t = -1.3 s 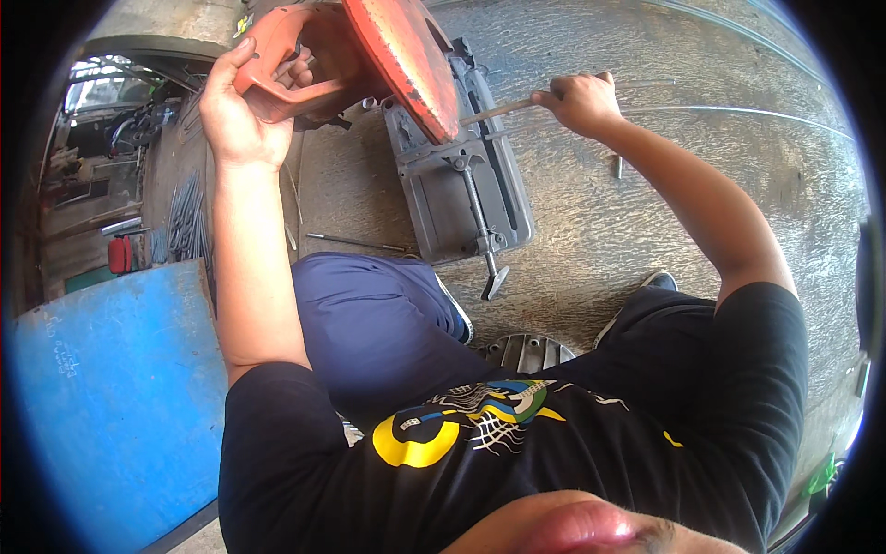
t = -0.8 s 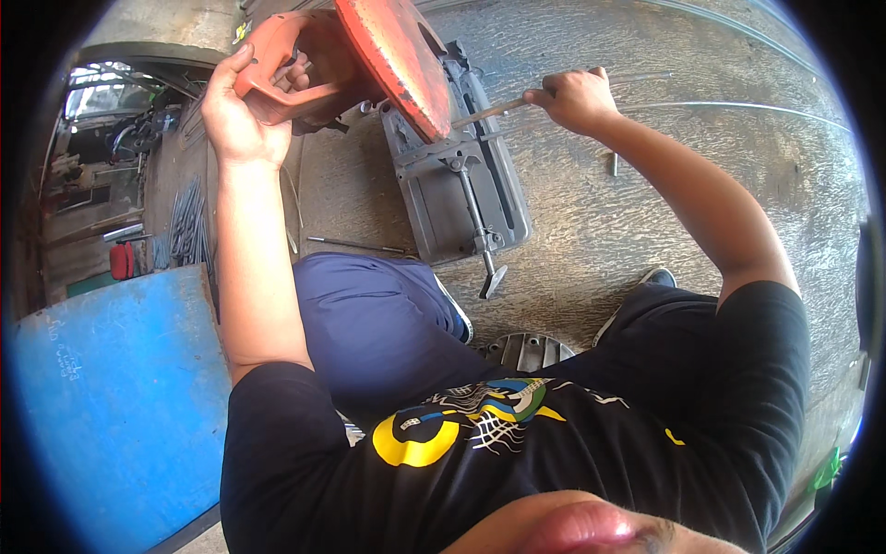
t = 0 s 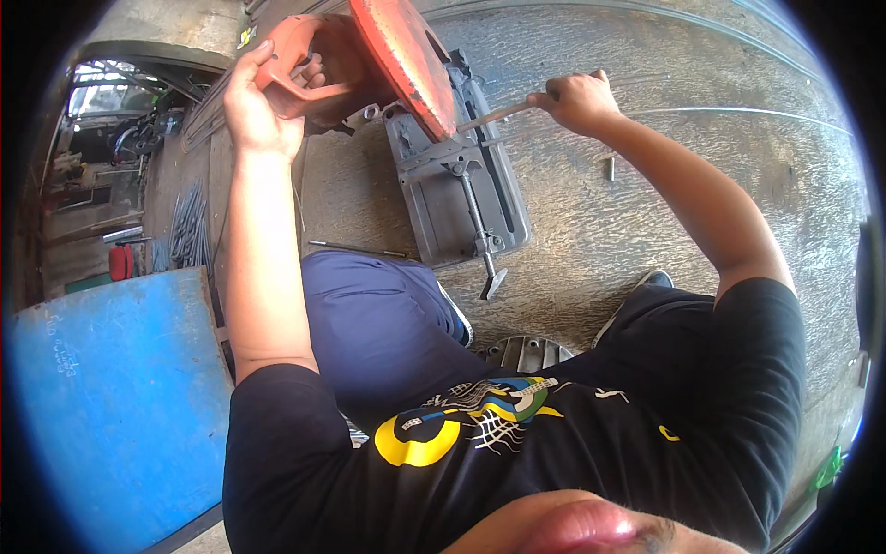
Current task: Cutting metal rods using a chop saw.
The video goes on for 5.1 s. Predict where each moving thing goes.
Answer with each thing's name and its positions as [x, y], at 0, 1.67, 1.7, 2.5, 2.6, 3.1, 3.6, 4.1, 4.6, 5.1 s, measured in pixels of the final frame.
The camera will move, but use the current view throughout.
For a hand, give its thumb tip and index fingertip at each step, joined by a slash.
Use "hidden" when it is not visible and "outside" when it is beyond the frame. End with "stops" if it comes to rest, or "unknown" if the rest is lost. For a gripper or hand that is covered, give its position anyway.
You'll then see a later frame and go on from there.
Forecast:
short metal rod: [543, 98] [396, 243] [399, 242] [413, 240] [410, 245] [396, 221] [400, 221] [404, 215] [402, 225] [395, 227]
left hand: [264, 47]/[293, 38] [331, 218]/[359, 192] [328, 212]/[361, 187] [338, 213]/[386, 174] [336, 215]/[376, 177] [344, 185]/[359, 150] [336, 168]/[374, 154] [331, 159]/[377, 148] [341, 185]/[355, 157] [325, 187]/[356, 161]
right hand: [529, 99]/[557, 106] [438, 235]/[419, 261] [440, 235]/[423, 260] [443, 239]/[439, 254] [439, 243]/[435, 262] [428, 226]/[426, 250] [429, 232]/[433, 249] [429, 231]/[435, 240] [436, 221]/[427, 233] [427, 229]/[425, 242]

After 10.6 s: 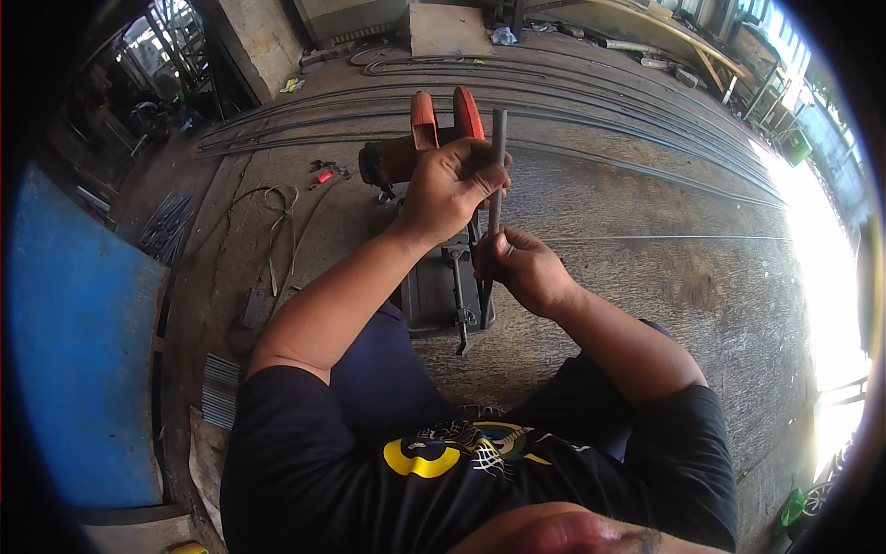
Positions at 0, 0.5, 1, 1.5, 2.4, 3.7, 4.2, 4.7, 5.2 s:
short metal rod: [494, 220] [492, 221] [494, 221] [499, 215] [503, 202] [529, 214] [579, 278] [521, 293] [503, 290]
left hand: [504, 171]/[505, 163] [494, 162]/[506, 157] [496, 162]/[506, 158] [497, 164]/[501, 156] [505, 171]/[499, 161] [505, 167]/[508, 158] [429, 86]/[407, 82] [428, 96]/[428, 105] [425, 100]/[427, 104]
right hand: [497, 233]/[484, 251] [489, 243]/[487, 248] [487, 243]/[486, 250] [500, 230]/[491, 243] [502, 229]/[499, 231] [536, 213]/[517, 224] [577, 262]/[571, 268] [522, 271]/[510, 282] [501, 265]/[494, 279]

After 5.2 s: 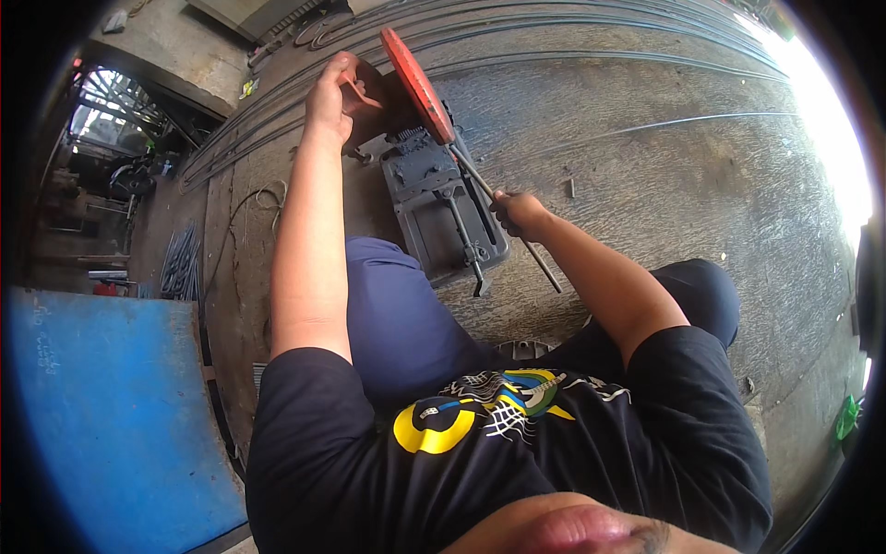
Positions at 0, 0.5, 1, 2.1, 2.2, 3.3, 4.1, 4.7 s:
right hand: [496, 192]/[493, 208] [487, 198]/[486, 209] [489, 193]/[484, 210] [494, 193]/[497, 206] [494, 193]/[497, 205] [496, 199]/[493, 194] [494, 206]/[498, 191] [495, 202]/[490, 199]

